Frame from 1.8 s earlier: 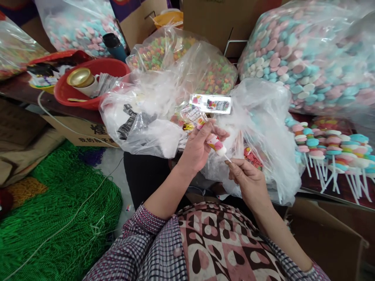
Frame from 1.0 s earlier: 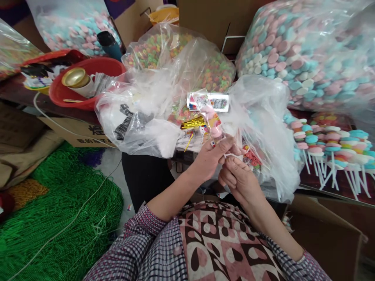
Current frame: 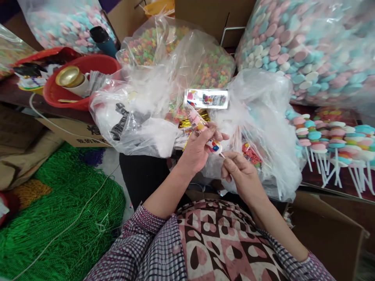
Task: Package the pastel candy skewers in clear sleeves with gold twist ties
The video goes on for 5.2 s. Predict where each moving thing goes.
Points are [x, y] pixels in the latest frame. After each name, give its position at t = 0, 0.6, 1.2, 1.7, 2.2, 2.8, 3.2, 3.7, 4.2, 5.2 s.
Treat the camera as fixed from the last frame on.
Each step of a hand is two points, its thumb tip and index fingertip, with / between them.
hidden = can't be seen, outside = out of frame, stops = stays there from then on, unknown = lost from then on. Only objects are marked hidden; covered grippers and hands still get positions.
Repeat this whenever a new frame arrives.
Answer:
pastel candy skewer: [204, 130] [204, 140] [206, 141] [209, 134] [223, 121] [224, 122] [230, 127] [228, 127] [229, 128] [230, 131]
clear printed sleeve: [203, 128] [201, 137] [205, 139] [206, 130] [222, 118] [224, 118] [232, 123] [229, 124] [231, 125] [231, 128]
left hand: [216, 124]/[217, 128] [193, 112]/[201, 114] [211, 121]/[216, 126] [216, 125]/[218, 119] [232, 138]/[231, 127] [231, 144]/[229, 130] [231, 143]/[228, 136] [223, 142]/[221, 135] [226, 138]/[225, 135] [227, 143]/[225, 137]
right hand: [225, 158]/[220, 159] [227, 160]/[223, 165] [215, 160]/[211, 165] [224, 157]/[223, 160] [234, 149]/[226, 156] [236, 141]/[232, 137] [237, 143]/[231, 146] [233, 144]/[230, 141] [232, 143]/[228, 141] [231, 143]/[230, 136]

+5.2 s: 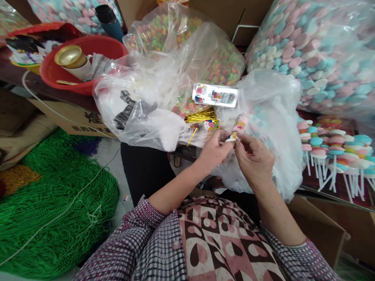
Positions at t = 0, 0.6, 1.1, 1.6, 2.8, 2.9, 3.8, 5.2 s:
pastel candy skewer: [237, 130] [238, 131] [237, 131] [238, 132] [229, 113] [228, 111] [239, 117] [216, 132]
clear printed sleeve: [238, 127] [239, 128] [238, 129] [239, 130] [230, 110] [228, 108] [238, 110] [211, 125]
left hand: [233, 142]/[231, 136] [235, 142]/[231, 137] [231, 142]/[230, 138] [231, 143]/[230, 138] [223, 133]/[224, 133] [222, 133]/[223, 135] [229, 130]/[229, 136] [218, 119]/[218, 121]
right hand: [237, 142]/[236, 134] [238, 144]/[236, 140] [237, 143]/[235, 141] [237, 145]/[236, 144] [225, 151]/[223, 153] [228, 150]/[225, 153] [241, 142]/[233, 147] [232, 153]/[228, 150]

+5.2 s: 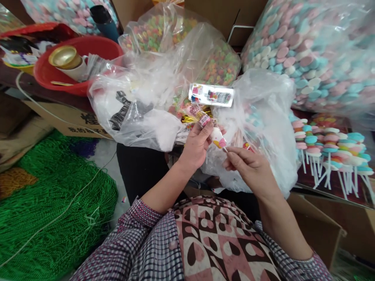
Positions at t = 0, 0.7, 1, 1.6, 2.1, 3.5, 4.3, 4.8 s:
pastel candy skewer: [212, 131] [226, 123] [220, 119] [220, 125] [242, 137] [222, 118] [237, 129] [241, 133]
clear printed sleeve: [207, 125] [225, 118] [219, 116] [220, 119] [244, 134] [222, 113] [239, 124] [245, 129]
left hand: [214, 119]/[214, 121] [230, 142]/[220, 149] [223, 124]/[223, 125] [232, 134]/[232, 141] [242, 145]/[230, 157] [225, 126]/[231, 132] [232, 133]/[232, 147] [243, 149]/[242, 147]
right hand: [228, 152]/[224, 150] [230, 147]/[227, 151] [226, 149]/[223, 151] [248, 138]/[243, 140] [260, 111]/[257, 103] [227, 137]/[224, 144] [242, 137]/[234, 132] [237, 136]/[235, 132]

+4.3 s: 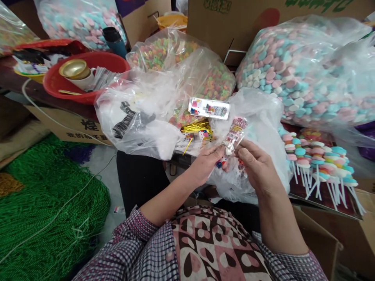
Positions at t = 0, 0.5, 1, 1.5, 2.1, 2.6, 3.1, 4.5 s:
pastel candy skewer: [232, 141] [236, 145] [252, 155] [181, 110] [166, 115] hidden hidden [214, 125]
clear printed sleeve: [234, 137] [239, 142] [257, 152] [182, 105] [164, 111] hidden hidden [216, 121]
gold twist tie: hidden hidden hidden hidden [188, 138] [203, 140] [206, 140] [210, 141]
left hand: [228, 145]/[228, 157] [238, 160]/[238, 158] [240, 171]/[236, 185] [186, 127]/[186, 137] [172, 122]/[176, 132] unknown
right hand: [237, 149]/[230, 143] [232, 148]/[230, 144] [245, 161]/[239, 151] [198, 136]/[192, 133] [193, 139]/[194, 143] [209, 144]/[208, 145] [209, 143]/[206, 144] [213, 144]/[209, 144]

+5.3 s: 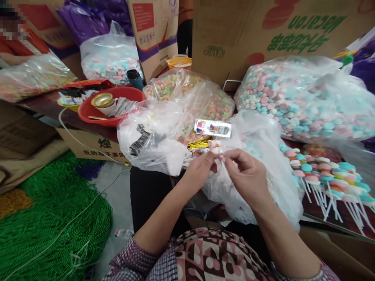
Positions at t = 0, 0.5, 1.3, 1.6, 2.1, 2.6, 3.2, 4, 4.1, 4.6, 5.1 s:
pastel candy skewer: [216, 150] [216, 146] outside hidden hidden hidden hidden hidden hidden hidden hidden
clear printed sleeve: [216, 148] [216, 142] outside hidden hidden hidden hidden hidden hidden hidden hidden
clear printed sleeve: hidden hidden hidden hidden [200, 155] [203, 152] [216, 151] [250, 174] [250, 173] [269, 181] [259, 170]
left hand: [210, 149]/[219, 171] [219, 158]/[218, 167] [223, 164]/[228, 162] [214, 159]/[219, 156] [217, 167]/[223, 167] [202, 151]/[199, 150] [214, 149]/[209, 152] [242, 166]/[234, 174] [241, 165]/[234, 175] [256, 175]/[250, 177] [250, 161]/[236, 170]
right hand: [225, 156]/[222, 158] [221, 165]/[219, 168] [354, 271]/[361, 280] [326, 231]/[317, 228] [248, 183]/[242, 181] [249, 183]/[244, 180] [237, 161]/[233, 157] [256, 168]/[253, 183] [256, 171]/[250, 174] [273, 169]/[267, 182] [310, 173]/[308, 173]

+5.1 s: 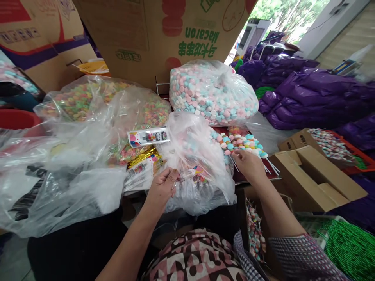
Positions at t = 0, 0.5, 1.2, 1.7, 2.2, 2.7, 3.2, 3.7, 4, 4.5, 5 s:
clear printed sleeve: [189, 173] [184, 172] [183, 171] [183, 172] [171, 180] [184, 178] [197, 177] [192, 169] [192, 171] [190, 175] [192, 175]
pastel candy skewer: [226, 143] [226, 144] [226, 143] [230, 136] [182, 177] [199, 166] [206, 142] [204, 145] [205, 147] [199, 159] [201, 154]
left hand: [180, 168]/[176, 179] [173, 167]/[170, 179] [172, 167]/[170, 178] [174, 168]/[171, 179] [161, 166]/[172, 163] [180, 174]/[184, 171] [194, 167]/[195, 175] [194, 154]/[189, 152] [189, 151]/[189, 152] [183, 156]/[186, 159] [180, 157]/[183, 160]
right hand: [233, 153]/[234, 153] [233, 160]/[234, 154] [239, 153]/[241, 151] [244, 160]/[246, 153] [213, 194]/[209, 187] [206, 183]/[204, 186] [212, 154]/[210, 154] [211, 158]/[209, 156] [212, 161]/[210, 161] [208, 173]/[207, 177] [208, 168]/[206, 171]

